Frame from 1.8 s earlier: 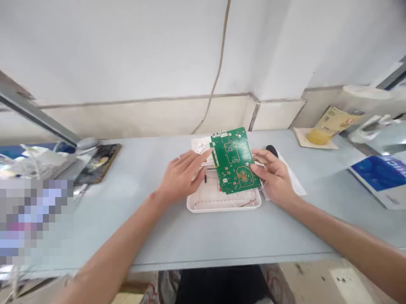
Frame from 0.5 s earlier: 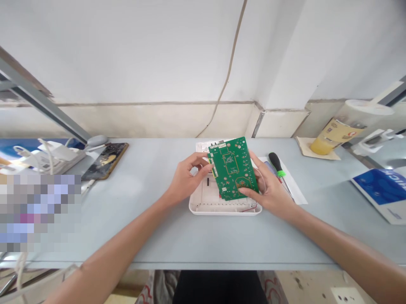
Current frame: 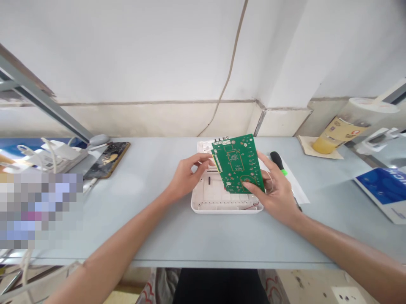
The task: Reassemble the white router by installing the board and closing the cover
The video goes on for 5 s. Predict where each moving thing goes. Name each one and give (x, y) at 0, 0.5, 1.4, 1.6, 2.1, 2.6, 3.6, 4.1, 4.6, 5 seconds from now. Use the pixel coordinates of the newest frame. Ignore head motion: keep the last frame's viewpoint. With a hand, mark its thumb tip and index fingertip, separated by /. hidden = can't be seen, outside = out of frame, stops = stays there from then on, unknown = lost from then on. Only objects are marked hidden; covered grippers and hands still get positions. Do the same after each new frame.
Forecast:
green circuit board: (238, 164) (219, 196) (223, 188) (222, 187) (226, 187) (227, 188) stops
left hand: (209, 162)/(213, 159) (211, 169)/(215, 167) (219, 205)/(223, 169) (218, 204)/(224, 168) (216, 206)/(223, 172) (217, 206)/(224, 172) (215, 204)/(224, 172) (203, 188)/(200, 189) (212, 197)/(205, 200) (214, 198)/(207, 203)
right hand: (246, 184)/(253, 154) (247, 200)/(235, 193) (249, 192)/(229, 183) (249, 190)/(231, 183) (251, 186)/(242, 178) (240, 172)/(237, 173) (243, 170)/(241, 174) stops

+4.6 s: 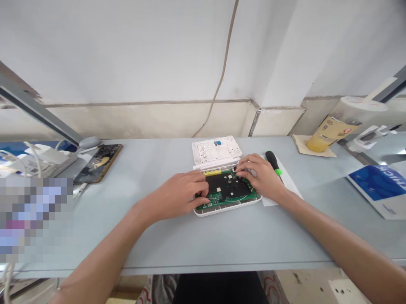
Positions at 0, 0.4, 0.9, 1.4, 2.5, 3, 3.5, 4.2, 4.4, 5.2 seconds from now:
blue fiber connector with white cable: hidden hidden hidden hidden hidden hidden hidden (248, 173) (246, 169) (279, 244)
left hand: (208, 199)/(200, 202) (209, 200)/(202, 205) (209, 203)/(201, 208) (212, 209)/(211, 191) (206, 201)/(211, 187) (207, 199)/(213, 184) (206, 200)/(213, 184) (205, 200)/(212, 185) (205, 201)/(214, 185) (202, 201)/(202, 187)
right hand: (238, 171)/(236, 175) (239, 169)/(237, 175) (239, 170)/(236, 176) (243, 201)/(237, 181) (249, 185)/(256, 188) (256, 173)/(250, 177) (255, 171)/(250, 172) (254, 168)/(250, 175) (260, 169)/(251, 172) (240, 180)/(235, 175)

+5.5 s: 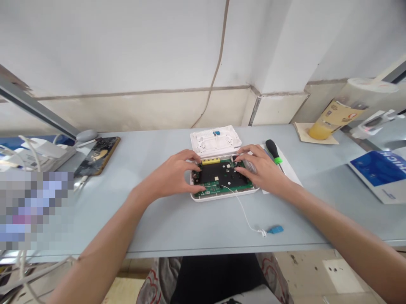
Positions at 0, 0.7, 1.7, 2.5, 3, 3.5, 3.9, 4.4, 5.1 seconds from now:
blue fiber connector with white cable: (275, 230) (275, 230) (275, 230) (275, 230) (275, 230) (275, 230) (237, 206) (184, 174) (220, 155)
left hand: (203, 188)/(200, 179) (211, 196)/(217, 163) (212, 195)/(219, 170) (213, 196)/(218, 169) (217, 194)/(217, 163) (215, 192)/(219, 166) (214, 168)/(216, 157) (211, 167)/(217, 160) (210, 169)/(216, 157)
right hand: (237, 167)/(235, 164) (240, 189)/(228, 158) (246, 191)/(223, 170) (245, 188)/(231, 173) (244, 184)/(225, 165) (243, 176)/(227, 170) (262, 220)/(256, 235) (218, 182)/(226, 184) (229, 147)/(226, 139)

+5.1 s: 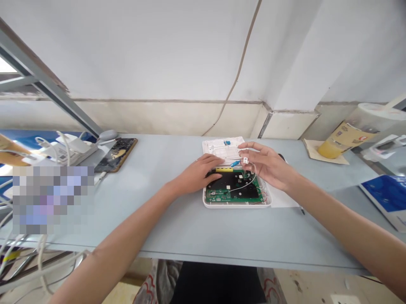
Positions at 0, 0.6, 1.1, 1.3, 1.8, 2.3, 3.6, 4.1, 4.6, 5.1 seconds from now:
white perforated router cover: (225, 149) (225, 149) (225, 149) (226, 147) (207, 150) (197, 147) (218, 156) (221, 156) stops
blue fiber connector with white cable: (235, 164) (226, 159) (240, 150) (243, 151) (242, 157) (238, 161) (244, 148) stops
left hand: (221, 176)/(228, 165) (227, 163)/(228, 170) (222, 165)/(225, 166) (217, 163)/(220, 160) (194, 153)/(190, 142) (185, 147)/(185, 141) (200, 158)/(193, 143) (204, 159)/(194, 144) stops
right hand: (243, 157)/(240, 149) (235, 169)/(233, 161) (250, 160)/(246, 145) (254, 152)/(248, 144) (247, 157)/(241, 150) (244, 166)/(237, 157) (247, 152)/(241, 149) (247, 149)/(247, 151) (250, 152)/(246, 157) (246, 155)/(246, 161)

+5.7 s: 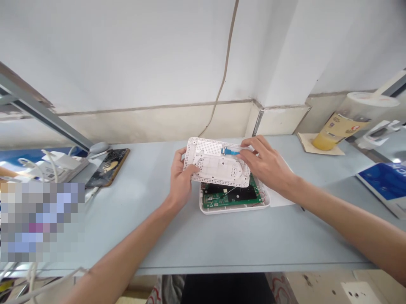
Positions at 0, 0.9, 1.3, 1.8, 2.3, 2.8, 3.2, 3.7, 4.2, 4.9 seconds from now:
white perforated router cover: (218, 162) (215, 164) (216, 166) (218, 164) (221, 168) (215, 162) (211, 156) (213, 157) (234, 177) (232, 183)
left hand: (199, 169)/(191, 153) (198, 168)/(191, 151) (199, 169)/(192, 152) (200, 171)/(195, 154) (203, 176)/(202, 162) (198, 169)/(195, 153) (193, 165)/(189, 149) (192, 164)/(189, 149) (213, 189)/(200, 178) (200, 173)/(207, 158)
right hand: (241, 155)/(242, 160) (244, 157)/(239, 158) (244, 159)/(236, 158) (237, 157)/(242, 158) (244, 157)/(241, 161) (237, 154)/(239, 153) (240, 153)/(242, 139) (240, 153)/(241, 159) (261, 201)/(229, 166) (251, 203)/(224, 165)

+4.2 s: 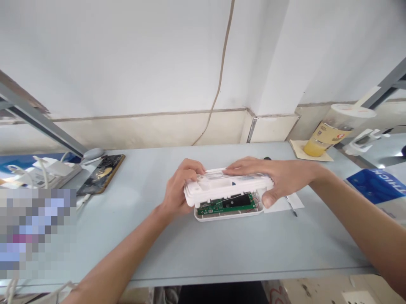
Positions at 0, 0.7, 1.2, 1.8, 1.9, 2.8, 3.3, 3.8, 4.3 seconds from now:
white router housing with antennas: (229, 207) (229, 207) (224, 216) (226, 216) (226, 215) (226, 201) (224, 183) (227, 176) (237, 165)
white perforated router cover: (228, 183) (228, 189) (226, 195) (228, 197) (228, 196) (228, 184) (223, 167) (225, 163) (237, 170)
left hand: (207, 195)/(196, 184) (196, 179)/(204, 165) (209, 224)/(222, 171) (208, 222)/(222, 176) (209, 222)/(223, 179) (201, 206)/(217, 174) (198, 182)/(211, 167) (201, 181)/(210, 165) (212, 189)/(230, 181)
right hand: (255, 207)/(225, 173) (246, 209)/(220, 171) (246, 220)/(220, 177) (247, 222)/(220, 179) (246, 221)/(218, 181) (244, 203)/(231, 177) (245, 196)/(238, 169) (249, 178)/(242, 161) (262, 155)/(246, 155)

